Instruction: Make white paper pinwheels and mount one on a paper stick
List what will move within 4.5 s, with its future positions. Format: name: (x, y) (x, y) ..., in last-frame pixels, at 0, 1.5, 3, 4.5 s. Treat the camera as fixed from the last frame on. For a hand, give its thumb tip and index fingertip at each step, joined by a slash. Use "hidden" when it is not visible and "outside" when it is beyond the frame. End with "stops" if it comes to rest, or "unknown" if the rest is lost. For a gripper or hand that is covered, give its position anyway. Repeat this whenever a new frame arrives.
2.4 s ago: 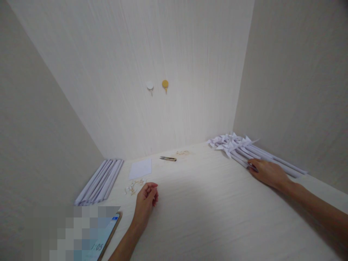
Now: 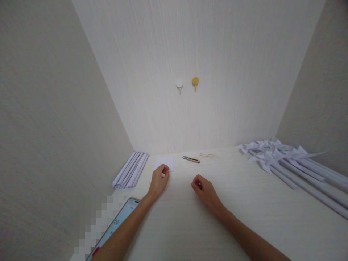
white square paper sheet: (165, 162) (167, 164) (198, 200) (191, 191)
left hand: (168, 172)/(170, 173) (165, 167)/(167, 170) (191, 202)/(186, 196) (182, 195)/(180, 203)
right hand: (193, 184)/(195, 187) (192, 186)/(192, 188) (206, 191)/(209, 191) (203, 194)/(204, 199)

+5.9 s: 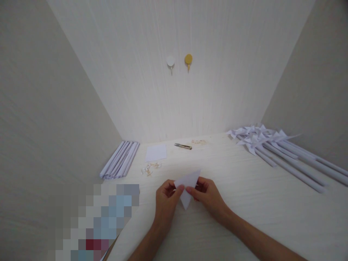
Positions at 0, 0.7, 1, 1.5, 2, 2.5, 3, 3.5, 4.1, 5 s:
white square paper sheet: (186, 186) (188, 192) (189, 193) (190, 195) (189, 193) (190, 216) (180, 200) (185, 183) (187, 183) (190, 183)
left hand: (185, 186)/(180, 189) (186, 189)/(181, 192) (186, 189)/(181, 192) (187, 189)/(181, 194) (186, 188)/(181, 194) (184, 185)/(187, 187) (171, 179)/(171, 179) (169, 176)/(171, 175) (172, 178)/(176, 177) (174, 178)/(178, 178)
right hand: (185, 188)/(185, 186) (197, 173)/(195, 173) (197, 173)/(196, 174) (199, 176)/(201, 180) (192, 178)/(195, 189) (183, 195)/(185, 207) (183, 198)/(181, 194) (191, 178)/(193, 180) (196, 177)/(194, 169) (201, 171)/(200, 172)

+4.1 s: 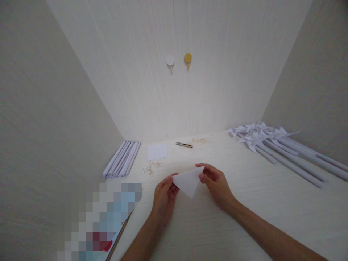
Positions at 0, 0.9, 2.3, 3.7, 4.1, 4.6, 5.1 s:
right hand: (197, 175)/(195, 167) (203, 168)/(201, 170) (205, 168)/(202, 169) (204, 169)/(205, 173) (205, 167)/(203, 170) (206, 164)/(199, 165) (202, 166)/(193, 169)

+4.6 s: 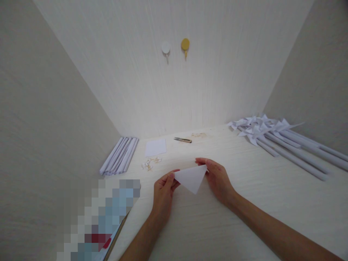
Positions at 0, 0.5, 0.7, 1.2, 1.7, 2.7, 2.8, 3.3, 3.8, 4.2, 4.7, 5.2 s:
left hand: (174, 172)/(179, 171) (175, 173)/(180, 172) (175, 173)/(181, 172) (177, 173)/(181, 173) (174, 171)/(179, 172) (176, 172)/(183, 171) (176, 172)/(183, 172) (174, 170)/(182, 170) (174, 170)/(182, 174) (176, 172)/(181, 180) (173, 170)/(182, 173) (181, 175)/(185, 180)
right hand: (205, 159)/(198, 161) (200, 162)/(192, 165) (202, 161)/(192, 165) (204, 160)/(194, 166) (200, 160)/(193, 165) (201, 161)/(190, 164) (201, 161)/(191, 164) (201, 161)/(193, 167) (199, 163)/(191, 169) (200, 163)/(193, 171) (197, 163)/(195, 175) (198, 166)/(198, 177)

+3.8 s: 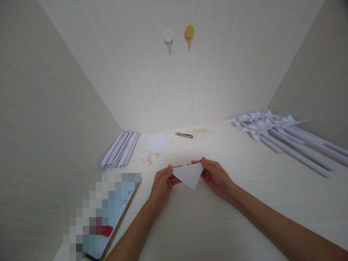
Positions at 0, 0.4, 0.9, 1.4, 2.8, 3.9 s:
white square paper sheet: (189, 174) (192, 177) (190, 173) (192, 174) (190, 186) (189, 176)
left hand: (175, 163)/(183, 168) (177, 165)/(182, 173) (174, 164)/(183, 167) (182, 169)/(186, 174) (187, 177)/(191, 179) (181, 174)/(187, 176)
right hand: (201, 157)/(192, 163) (201, 158)/(194, 165) (199, 158)/(196, 169) (199, 160)/(199, 171) (190, 176)/(189, 179) (193, 171)/(192, 172)

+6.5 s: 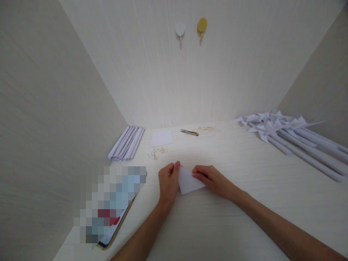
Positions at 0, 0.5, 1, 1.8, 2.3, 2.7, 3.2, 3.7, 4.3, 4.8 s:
white square paper sheet: (188, 181) (186, 180) (185, 172) (202, 171) (205, 172) (204, 175) (202, 179) (201, 181) (202, 184) (199, 185)
left hand: (180, 162)/(181, 174) (174, 160)/(178, 171) (174, 159)/(177, 164) (190, 170)/(192, 174) (192, 174)/(194, 179) (194, 174)/(193, 183) (194, 173)/(192, 186) (197, 175)/(193, 186) (197, 177)/(190, 190) (195, 172)/(187, 185)
right hand: (192, 174)/(195, 182) (192, 175)/(198, 182) (198, 165)/(203, 171) (208, 154)/(212, 161) (207, 154)/(212, 161) (205, 156)/(209, 164) (203, 157)/(209, 165) (202, 159)/(207, 166) (199, 163)/(205, 169) (199, 161)/(204, 168)

